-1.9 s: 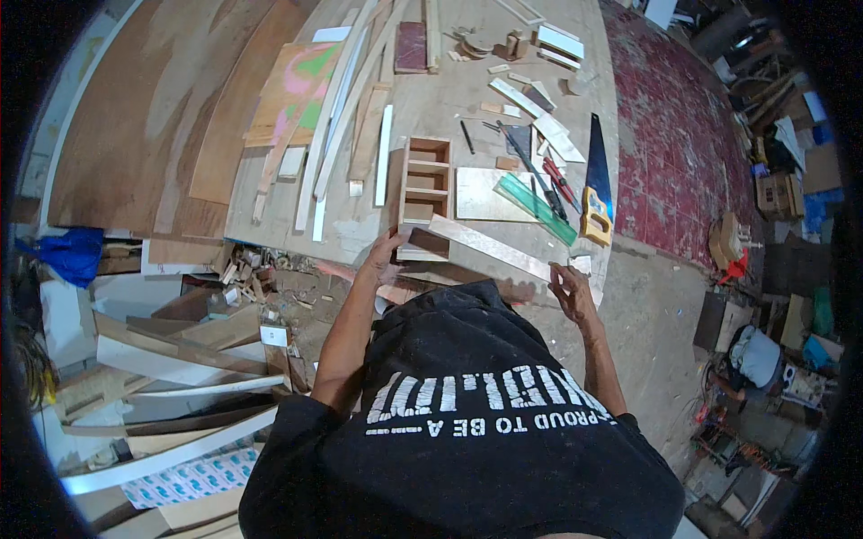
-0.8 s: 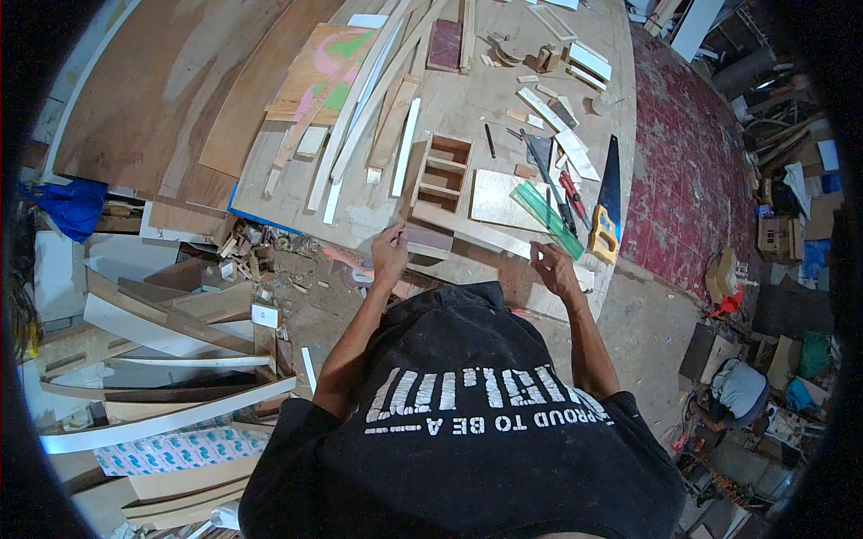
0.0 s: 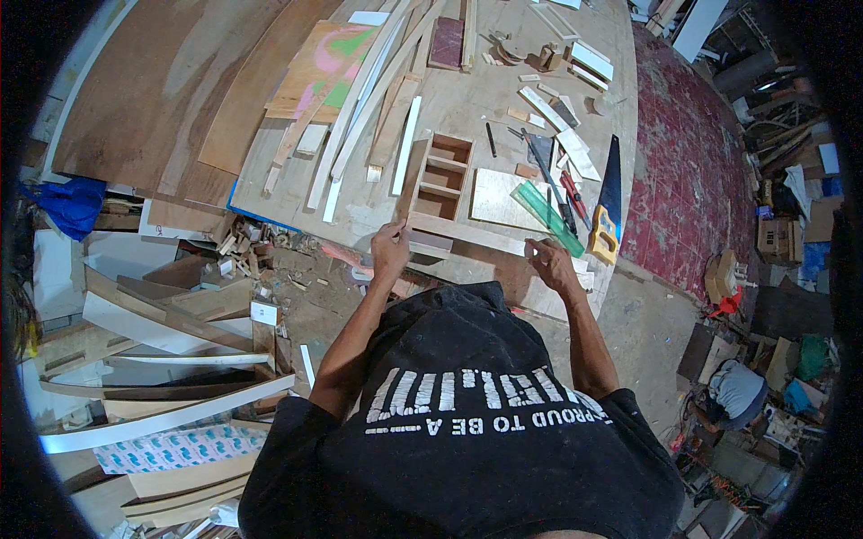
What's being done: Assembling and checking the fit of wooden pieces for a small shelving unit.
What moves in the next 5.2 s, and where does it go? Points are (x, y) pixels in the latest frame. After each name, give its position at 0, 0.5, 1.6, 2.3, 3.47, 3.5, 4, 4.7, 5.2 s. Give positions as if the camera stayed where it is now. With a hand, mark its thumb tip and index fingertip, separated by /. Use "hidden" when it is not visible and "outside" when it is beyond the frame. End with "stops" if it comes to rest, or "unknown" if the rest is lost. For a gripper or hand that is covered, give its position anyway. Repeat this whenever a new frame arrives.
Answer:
short flat wooden strip: (468, 233) (474, 236) (489, 243) stops
right hand: (532, 260)/(529, 243) (528, 260)/(524, 240) (454, 238)/(450, 223) (458, 237)/(453, 221) (453, 241)/(448, 227) (453, 241)/(448, 228) (452, 235)/(449, 222) (452, 235)/(451, 230) (453, 237)/(449, 231)

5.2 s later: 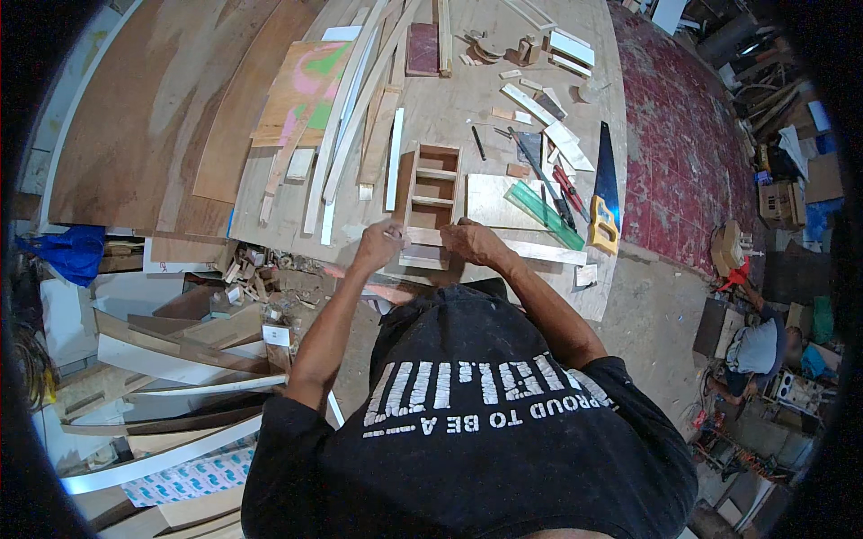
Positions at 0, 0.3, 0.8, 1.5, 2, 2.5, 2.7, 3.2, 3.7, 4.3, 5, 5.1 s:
left hand: (408, 245)/(404, 225) (410, 243)/(399, 235) (410, 237)/(399, 235) (407, 243)/(399, 241) (410, 245)/(401, 245) (416, 237)/(410, 235) (417, 238)/(408, 234) (418, 236)/(406, 231) (411, 236)/(399, 234) (407, 235)/(398, 235) (401, 241)/(395, 242) (401, 242)/(394, 243)
right hand: (450, 246)/(446, 240) (450, 246)/(447, 241) (450, 248)/(444, 231) (492, 209)/(491, 200) (488, 193)/(489, 187) (461, 247)/(456, 231) (461, 248)/(455, 232) (463, 250)/(455, 228) (701, 459)/(592, 504) (735, 439)/(706, 468) (724, 472)/(699, 503) (742, 432)/(723, 467)

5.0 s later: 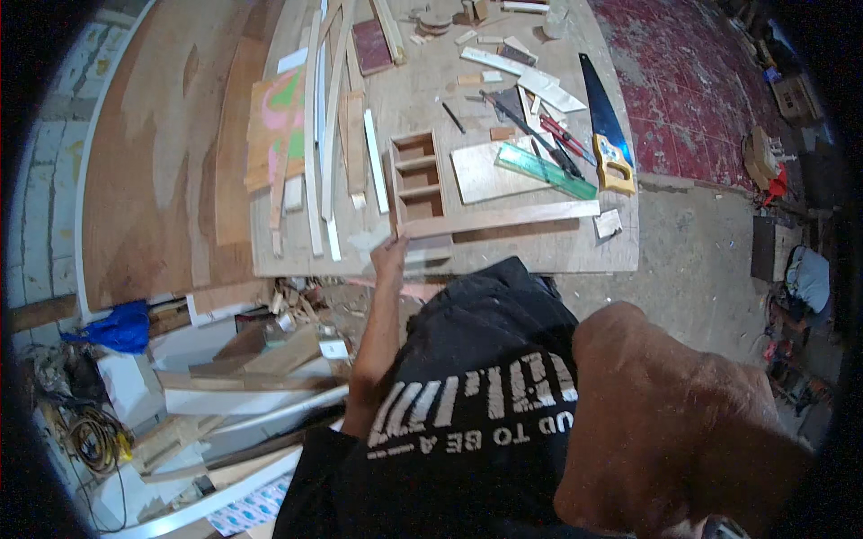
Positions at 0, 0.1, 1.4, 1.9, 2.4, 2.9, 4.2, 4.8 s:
short flat wooden strip: (498, 218) (497, 216) (524, 221) (524, 216) (526, 221) (525, 229) (462, 112) (447, 98)
small wooden shelf unit: (419, 193) (419, 193) (418, 193) (422, 192) (401, 157) (377, 50) (387, 56) (387, 56)
left hand: (406, 237)/(403, 238) (406, 238)/(403, 240) (433, 262)/(423, 228) (445, 199)/(392, 179) (433, 171)/(374, 145) (411, 62)/(351, 49) (392, 198)/(378, 188) (483, 214)/(475, 160)
right hand: (722, 517)/outside (757, 463)/(724, 507) (530, 231)/(529, 213) (529, 226)/(529, 203) (541, 244)/(549, 218) (548, 260)/(554, 238) (442, 95)/(453, 77) (571, 222)/(578, 206)

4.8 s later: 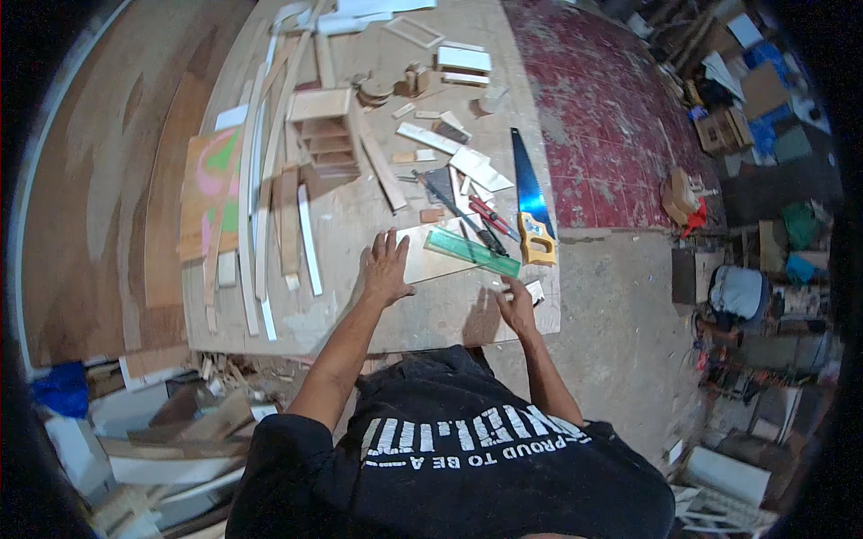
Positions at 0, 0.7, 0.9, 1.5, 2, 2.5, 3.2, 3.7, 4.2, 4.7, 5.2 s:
rectangular plywood board with one white face: (431, 251) (389, 293) stops
plywood panel with green and pink paint: (212, 193) (212, 193) (212, 193) (204, 192) (136, 200) (266, 150) (268, 156) (268, 156) hidden hidden hidden
plywood panel with pink and grey paint: hidden hidden hidden hidden (209, 170) (209, 170) (146, 191) (262, 157) (270, 156) stops
long white laminated panel: (231, 117) (231, 117) (231, 117) (231, 117) (231, 117) (231, 117) (231, 117) (231, 117) (229, 162) (220, 160) (217, 164)
left hand: (413, 292)/(405, 240) (362, 324)/(344, 290) (242, 282)/(225, 283) (204, 235)/(206, 238) (146, 245)/(139, 243) (236, 185)/(238, 196) (150, 229)/(144, 228) (251, 189)/(252, 188) (234, 211)/(210, 214) (206, 207)/(204, 212) (241, 253)/(215, 236)
right hand: (497, 293)/(502, 276) (455, 294)/(452, 275) (428, 307)/(425, 286) (484, 337)/(491, 321) (488, 327)/(494, 310) (494, 336)/(498, 320) (485, 330)/(494, 317) (488, 329)/(492, 318) (497, 346)/(500, 331) (498, 342)/(505, 330) (492, 341)/(497, 336)

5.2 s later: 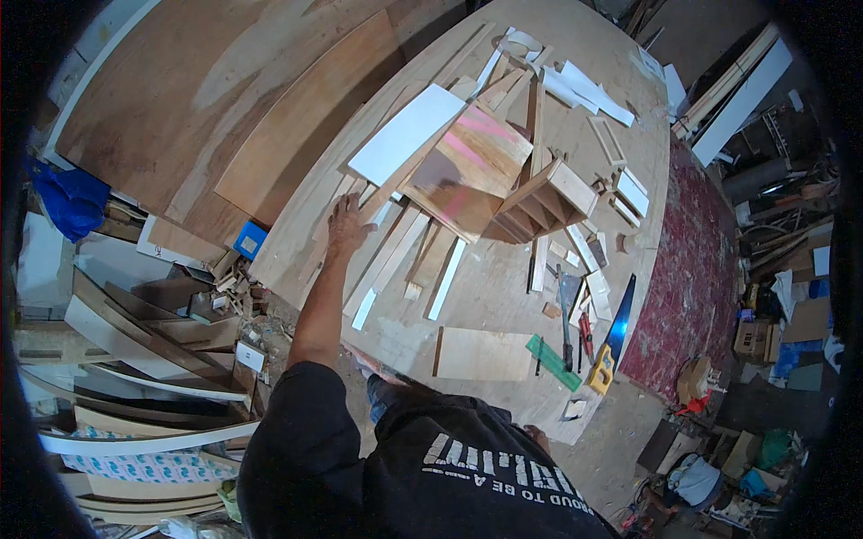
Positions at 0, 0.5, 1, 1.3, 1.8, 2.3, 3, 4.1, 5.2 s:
rectangular plywood board with one white face: (483, 354) (483, 354) (490, 354) (477, 353) (471, 357) (486, 350) (510, 357) (483, 368) (494, 362)
left hand: (373, 228)/(358, 193) (364, 221)/(357, 198) (456, 381)/(472, 338) (444, 385)/(449, 342) (411, 334)/(442, 352) (445, 335)/(442, 321) (467, 343)/(486, 328) (425, 332)/(453, 329) (439, 328)/(449, 316)
right hand: (521, 431)/(523, 428) (516, 442)/(523, 435) (519, 390)/(531, 378) (509, 373)/(514, 360) (526, 352)/(522, 342) (529, 375)/(531, 360) (505, 388)/(526, 357) (537, 377)/(517, 364) (544, 380)/(544, 361)

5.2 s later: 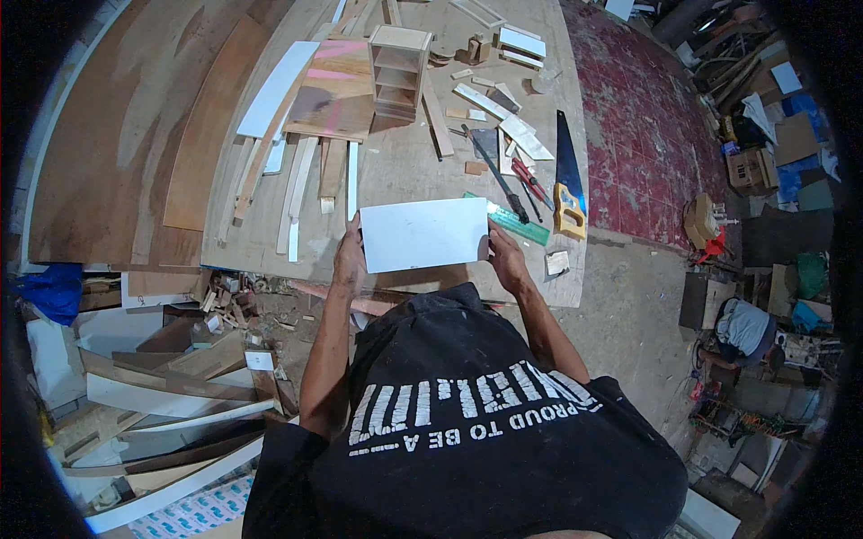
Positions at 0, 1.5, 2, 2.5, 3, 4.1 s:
plywood panel with pink and grey paint: (332, 90) (332, 90) (332, 90) (332, 90) (334, 90) (308, 165)
left hand: (352, 225)/(364, 213) (366, 255)/(363, 243) (302, 227)/(298, 225) (334, 202)/(321, 192) (294, 135)/(289, 147) (270, 222)/(271, 224)
right hand: (491, 234)/(485, 217) (469, 261)/(471, 242) (500, 270)/(508, 277) (502, 288)/(506, 292) (525, 308)/(528, 312) (523, 314)/(525, 321)

